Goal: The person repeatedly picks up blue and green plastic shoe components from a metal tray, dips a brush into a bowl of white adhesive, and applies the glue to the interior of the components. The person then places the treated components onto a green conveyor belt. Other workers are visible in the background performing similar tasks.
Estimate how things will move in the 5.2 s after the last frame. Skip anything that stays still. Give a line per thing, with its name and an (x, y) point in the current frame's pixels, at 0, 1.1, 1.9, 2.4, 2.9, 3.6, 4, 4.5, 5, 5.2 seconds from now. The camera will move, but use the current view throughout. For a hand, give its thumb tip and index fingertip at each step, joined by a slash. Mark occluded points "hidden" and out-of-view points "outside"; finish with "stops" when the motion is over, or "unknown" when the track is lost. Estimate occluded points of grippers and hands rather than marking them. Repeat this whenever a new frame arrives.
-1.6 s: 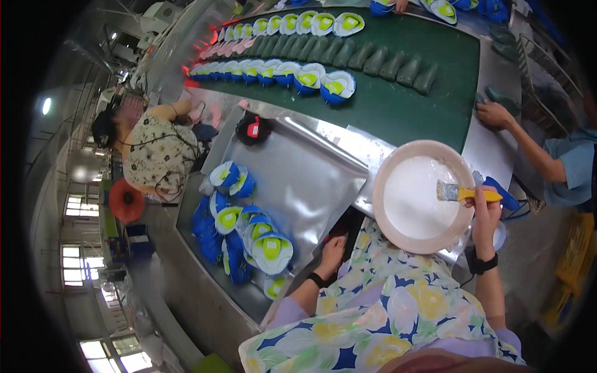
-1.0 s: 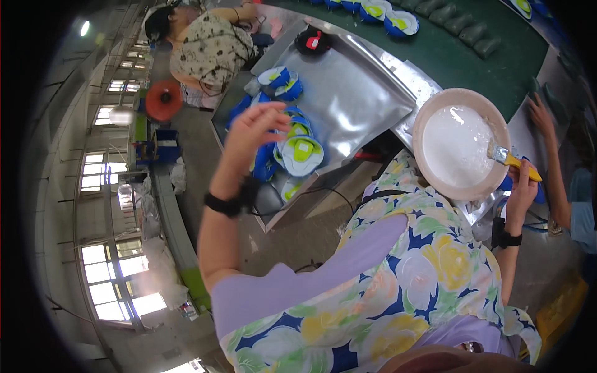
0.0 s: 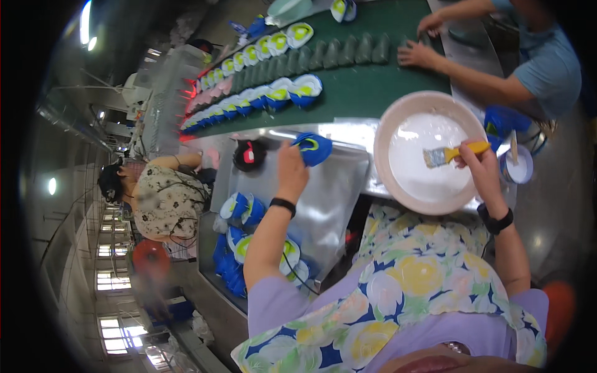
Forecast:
yellow-handled glue brush: (454, 154) (448, 153) (456, 137) (460, 140) (443, 135) (450, 130) (470, 150) (472, 157) stops
blue and green shoe upper: (312, 149) (333, 131) (402, 131) (395, 126) (408, 160) (370, 109) (329, 87) (317, 88) stops
left hand: (304, 167)/(298, 153) (310, 127)/(317, 114) (372, 131)/(374, 116) (367, 118)/(371, 110) (383, 138)/(405, 148) (354, 115)/(358, 110) (325, 100)/(319, 92) (265, 151)/(253, 153) (246, 173)/(234, 174) (260, 210)/(247, 218)
right hand: (465, 147)/(463, 146) (447, 155)/(450, 147) (457, 129)/(462, 136) (464, 139)/(466, 136) (436, 148)/(443, 139) (454, 124)/(459, 124) (476, 144)/(479, 143) (482, 149)/(483, 151) (480, 149)/(481, 151) (476, 150)/(478, 151)

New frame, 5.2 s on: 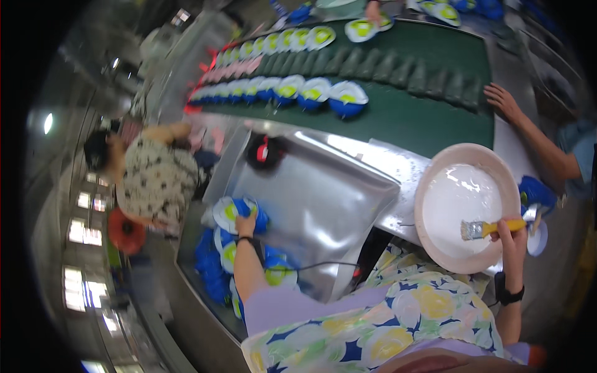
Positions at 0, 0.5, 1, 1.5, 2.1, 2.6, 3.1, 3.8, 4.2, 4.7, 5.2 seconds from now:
yellow-handled glue brush: (492, 228) (485, 228) (479, 214) (501, 203) (509, 194) (514, 199) (506, 197) (522, 186) (502, 204) (512, 202) (513, 208)
blue and green shoe upper: (252, 216) (296, 163) (361, 213) (373, 175) (448, 166) (443, 173) (449, 210) (451, 179) (447, 183) (375, 98) (366, 96)
left hand: (255, 210)/(239, 215) (276, 181)/(287, 167) (329, 220)/(339, 212) (355, 162)/(360, 155) (430, 160)/(430, 145) (425, 154)/(429, 149) (428, 176)/(441, 186) (414, 149)/(427, 148) (422, 151)/(430, 152) (363, 105)/(363, 97) (311, 116)/(302, 106)
right hand: (502, 221)/(503, 221) (494, 223)/(494, 222) (479, 215)/(483, 211) (500, 207)/(503, 199) (515, 188)/(512, 190) (516, 200)/(514, 195) (498, 203)/(502, 194) (515, 196)/(520, 188) (504, 204)/(507, 198) (520, 200)/(520, 198) (525, 202)/(522, 202)

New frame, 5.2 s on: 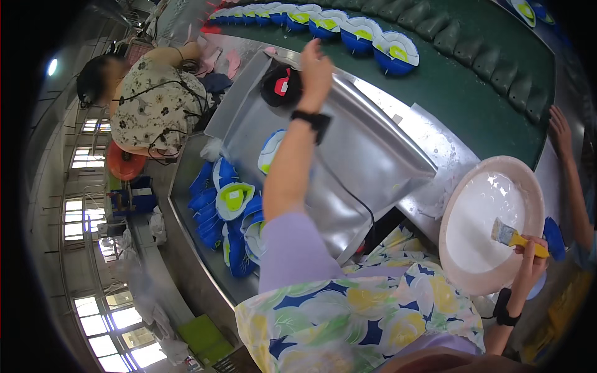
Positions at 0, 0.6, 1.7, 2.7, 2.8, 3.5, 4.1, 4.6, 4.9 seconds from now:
yellow-handled glue brush: (518, 240) (500, 233) (541, 242) (524, 269) (526, 264) (534, 234) (524, 246) (523, 242) (518, 253)
blue and green shoe upper: (272, 152) (336, 150) (472, 188) (461, 230) (464, 227) (480, 194) (398, 55) (401, 50) (401, 50)
blue and green shoe upper: (234, 200) (234, 200) (234, 200) (234, 200) (234, 200) (234, 200) (234, 200) (244, 196) (249, 194)
left hand: (321, 60)/(312, 46) (310, 167)/(315, 153) (472, 165)/(480, 150) (477, 191)/(482, 205) (477, 190)/(482, 203) (474, 156)/(479, 152) (388, 62)/(383, 52) (244, 144)/(223, 135) (240, 186)/(232, 182)
right hand: (532, 241)/(529, 239) (509, 235)/(508, 234) (540, 247)/(545, 239) (511, 281)/(522, 270) (514, 276)/(524, 264) (535, 235)/(535, 233) (533, 246)/(533, 246) (538, 242)/(535, 240) (529, 253)/(528, 250)

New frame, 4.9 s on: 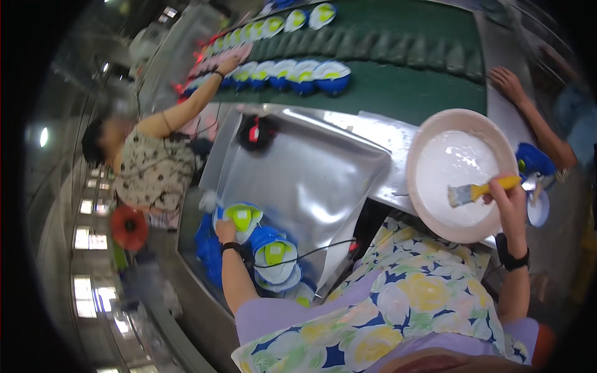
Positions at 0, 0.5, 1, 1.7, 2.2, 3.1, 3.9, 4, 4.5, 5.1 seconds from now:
yellow-handled glue brush: (482, 190) (487, 191) (480, 190) (513, 170) (518, 180) (510, 169) (513, 170) (510, 175) (502, 183) (494, 197)
blue and green shoe upper: (242, 220) (357, 192) (372, 165) (473, 149) (455, 154) (453, 182) (376, 78) (361, 76) (354, 74) (354, 74)
blue and green shoe upper: hidden hidden hidden hidden hidden hidden (337, 172) (337, 172) (337, 172) (331, 135)
left hand: (233, 214)/(227, 213) (335, 196)/(339, 188) (339, 150)/(343, 138) (418, 143)/(421, 116) (417, 129)/(423, 121) (439, 145)/(447, 142) (367, 85)/(369, 76) (351, 87)/(349, 76) (336, 144)/(337, 124) (345, 150)/(355, 132)
right hand: (494, 184)/(493, 183) (486, 193)/(491, 189) (474, 195)/(479, 187) (516, 168)/(515, 168) (518, 184)/(520, 176) (507, 181)/(512, 173) (518, 165)/(520, 164) (516, 172)/(516, 171) (512, 177)/(509, 178) (504, 191)/(504, 190)

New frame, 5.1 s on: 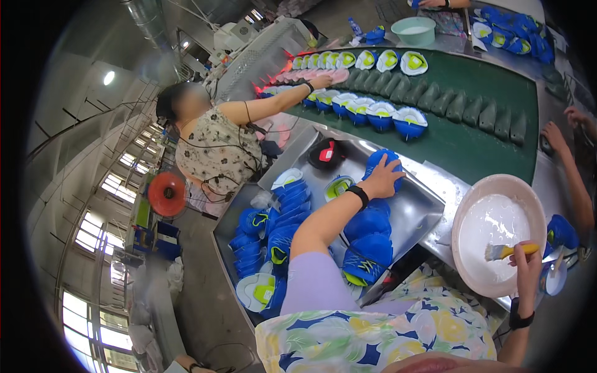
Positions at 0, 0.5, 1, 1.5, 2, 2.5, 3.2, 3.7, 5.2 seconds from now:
yellow-handled glue brush: (510, 251) (492, 244) (488, 246) (535, 225) (535, 231) (538, 236) (540, 235) (536, 228) (536, 238)
blue and green shoe upper: (383, 170) (383, 167) (383, 162) (444, 193) (480, 184) (471, 192) (466, 219) (457, 160) (423, 121)
blue and green shoe upper: (375, 209) (375, 209) (375, 209) hidden hidden hidden hidden hidden (422, 160)
left hand: (391, 186)/(404, 172) (375, 176)/(391, 166) (368, 162)/(380, 155) (444, 171)/(449, 167) (472, 192)/(480, 171) (472, 190)/(479, 183) (474, 193)/(482, 200) (449, 156)/(455, 158) (407, 167)/(412, 152)
right hand: (521, 247)/(521, 246) (491, 245)/(497, 246) (482, 249)/(488, 245) (533, 228)/(538, 223) (541, 226)/(537, 231) (539, 235)/(539, 233) (536, 236)/(541, 229) (541, 227)/(542, 229) (534, 240)/(539, 236)

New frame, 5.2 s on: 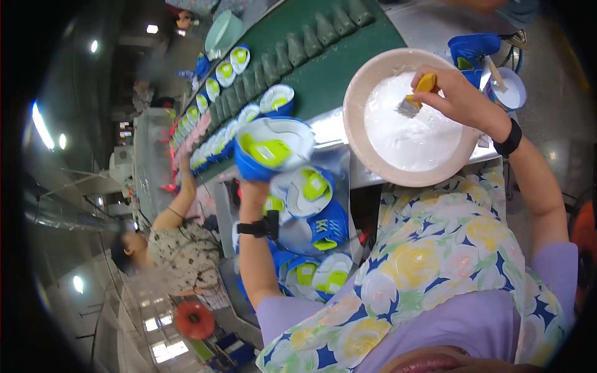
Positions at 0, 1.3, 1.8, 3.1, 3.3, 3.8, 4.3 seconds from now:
yellow-handled glue brush: (417, 95) (400, 95) (415, 82) (434, 109) (434, 104) (430, 125) (429, 119)
blue and green shoe upper: (274, 147) (367, 149) (364, 136) (296, 88) stops
left hand: (269, 165)/(265, 149) (345, 123)/(368, 122) (334, 119)/(350, 114) (296, 115)/(281, 109) (290, 128)/(283, 118) (331, 215)/(322, 199) (306, 195)/(306, 177)
right hand: (416, 100)/(419, 90) (408, 109)/(406, 93) (419, 95)/(419, 83) (435, 101)/(442, 101) (432, 98)/(439, 99) (427, 118)/(433, 116) (427, 116)/(435, 112)

